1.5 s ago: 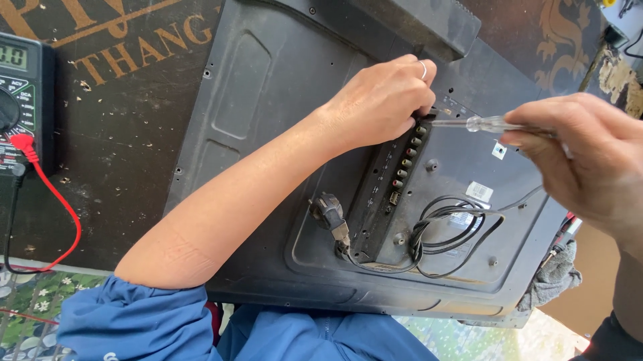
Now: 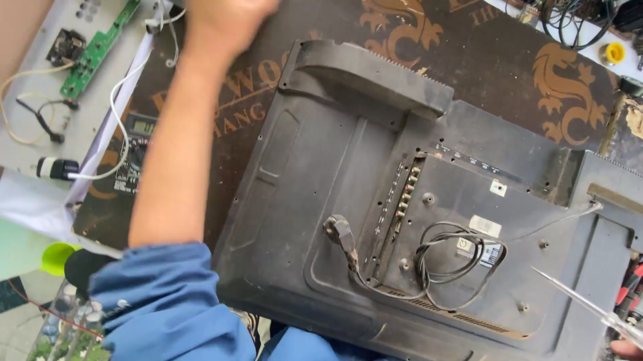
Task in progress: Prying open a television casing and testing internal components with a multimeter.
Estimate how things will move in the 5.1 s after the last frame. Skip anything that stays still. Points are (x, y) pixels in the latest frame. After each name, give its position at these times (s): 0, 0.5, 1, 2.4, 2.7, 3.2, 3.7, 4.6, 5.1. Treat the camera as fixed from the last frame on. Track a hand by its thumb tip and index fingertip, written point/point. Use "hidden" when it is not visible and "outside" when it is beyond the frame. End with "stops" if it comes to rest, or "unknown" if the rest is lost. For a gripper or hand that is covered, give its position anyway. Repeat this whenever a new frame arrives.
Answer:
clear-handled tester screwdriver: hidden hidden hidden (343, 68) (344, 69) (342, 77) (333, 75) (342, 80) (346, 89)

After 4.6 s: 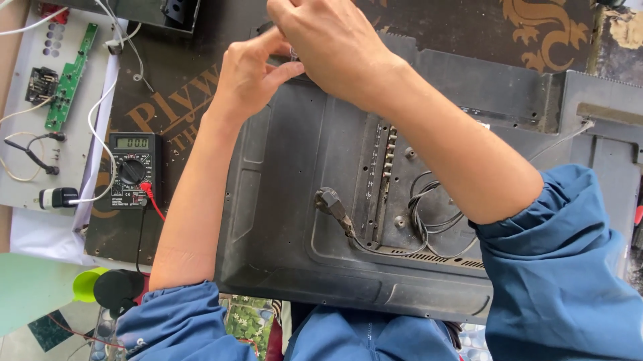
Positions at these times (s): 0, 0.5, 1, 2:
clear-handled tester screwdriver: (293, 52) (295, 59) (365, 30) (468, 83)
left hand: (298, 63)/(291, 51) (285, 73)/(292, 56) (273, 66)/(281, 69) (273, 68)/(276, 77)
right hand: (315, 48)/(298, 38) (316, 45)/(289, 24) (366, 22)/(392, 18) (471, 71)/(494, 55)

